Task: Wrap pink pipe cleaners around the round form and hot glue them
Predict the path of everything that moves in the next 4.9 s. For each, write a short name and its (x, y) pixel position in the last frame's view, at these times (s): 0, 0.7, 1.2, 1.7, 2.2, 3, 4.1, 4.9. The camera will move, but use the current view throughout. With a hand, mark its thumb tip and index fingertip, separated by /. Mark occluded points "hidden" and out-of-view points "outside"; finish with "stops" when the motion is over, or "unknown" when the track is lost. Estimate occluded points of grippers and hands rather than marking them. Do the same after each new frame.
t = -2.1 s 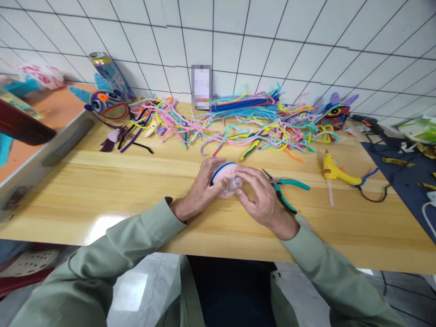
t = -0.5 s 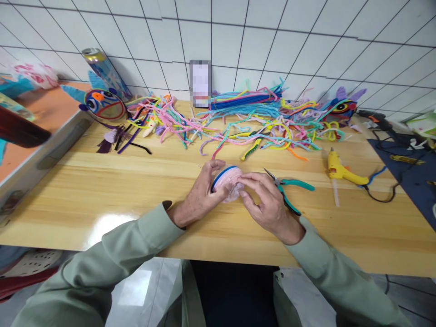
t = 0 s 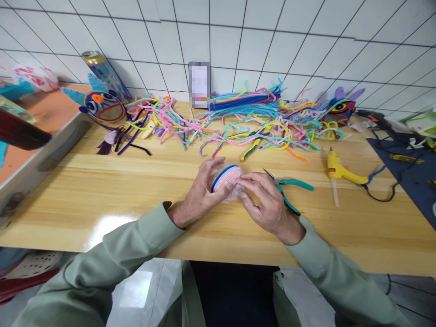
left hand: (231, 185)/(225, 162) (232, 185)/(224, 167) (233, 185)/(225, 167) (235, 184)/(230, 167) (234, 189)/(230, 167) (233, 190)/(229, 168) (230, 178)/(232, 167) (237, 197)/(235, 167)

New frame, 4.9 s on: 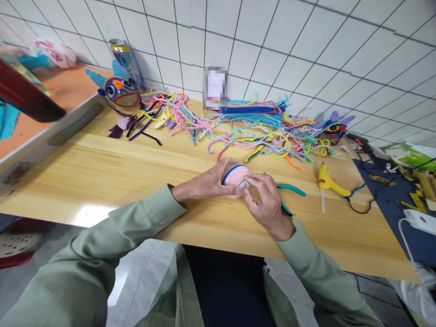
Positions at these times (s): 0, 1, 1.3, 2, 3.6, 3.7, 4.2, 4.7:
round form wrapped in pink and blue pipe cleaners: (236, 181) (234, 183) (234, 184) (233, 186) (237, 172) stops
yellow hot glue gun: (326, 181) (326, 181) (326, 181) (326, 181) hidden (335, 159) (276, 181) (272, 184)
left hand: (241, 193)/(241, 168) (240, 185)/(240, 169) (241, 186)/(237, 169) (237, 187)/(233, 169) (239, 179)/(233, 155) (237, 176)/(230, 155) (237, 173)/(229, 153) (240, 177)/(232, 155)
right hand: (246, 188)/(241, 178) (244, 193)/(252, 173) (244, 193)/(250, 175) (242, 195)/(243, 179) unknown

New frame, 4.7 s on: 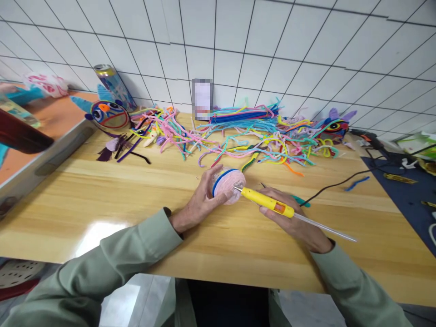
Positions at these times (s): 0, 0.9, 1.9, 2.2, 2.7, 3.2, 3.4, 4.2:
right hand: (259, 207)/(255, 201) (259, 206)/(258, 204) (259, 205)/(259, 205) stops

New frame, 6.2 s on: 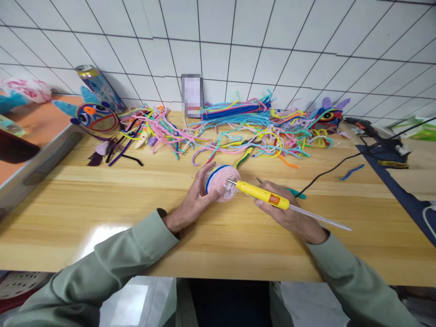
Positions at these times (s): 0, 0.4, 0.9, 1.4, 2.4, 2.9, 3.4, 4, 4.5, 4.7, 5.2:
yellow hot glue gun: (262, 194) (261, 196) (260, 196) (267, 190) (320, 179) stops
teal-handled pliers: (269, 188) (269, 188) (269, 188) (269, 188) (269, 188) (269, 188) (269, 188) (273, 195) (257, 208) stops
left hand: (224, 188)/(216, 163) (224, 188)/(216, 163) (224, 187)/(217, 163) (224, 187)/(216, 163) (225, 192)/(219, 168) (224, 193)/(219, 169) (226, 195)/(221, 170) (228, 196)/(223, 171) stops
right hand: (255, 199)/(260, 202) (254, 200)/(258, 202) (254, 200)/(259, 202) (258, 195)/(263, 198) (329, 182)/(320, 168) (286, 194)/(285, 183) (297, 198)/(295, 195) (275, 206)/(273, 192) (261, 220)/(257, 204) stops

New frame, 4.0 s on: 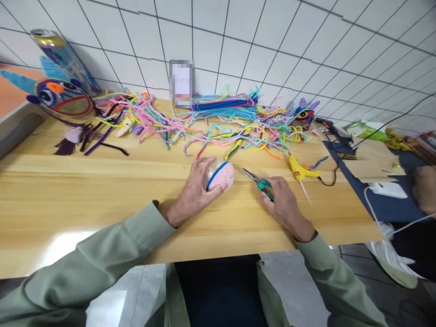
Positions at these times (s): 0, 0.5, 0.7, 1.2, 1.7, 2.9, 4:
teal-handled pliers: (260, 183) (247, 194) (245, 195) (245, 194) (244, 194) (241, 192) (241, 191)
right hand: (262, 192)/(260, 179) (251, 203)/(248, 189) (249, 203)/(246, 189) (250, 203)/(245, 189) (249, 202)/(246, 190) (245, 202)/(242, 189) (245, 201)/(242, 188)

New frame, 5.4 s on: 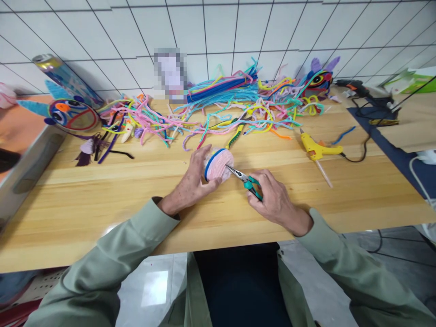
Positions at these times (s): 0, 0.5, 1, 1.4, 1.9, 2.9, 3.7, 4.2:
teal-handled pliers: (247, 181) (247, 175) (246, 167) (248, 167) (247, 169) stops
left hand: (221, 180)/(213, 147) (221, 174)/(214, 144) (218, 166)/(211, 143) (220, 170)/(214, 144) stops
right hand: (251, 190)/(246, 177) (251, 186)/(246, 175) (250, 176)/(245, 167) (252, 178)/(247, 169) (252, 179)/(246, 169) (252, 179)/(247, 169) (250, 180)/(245, 172) (249, 180)/(245, 172)

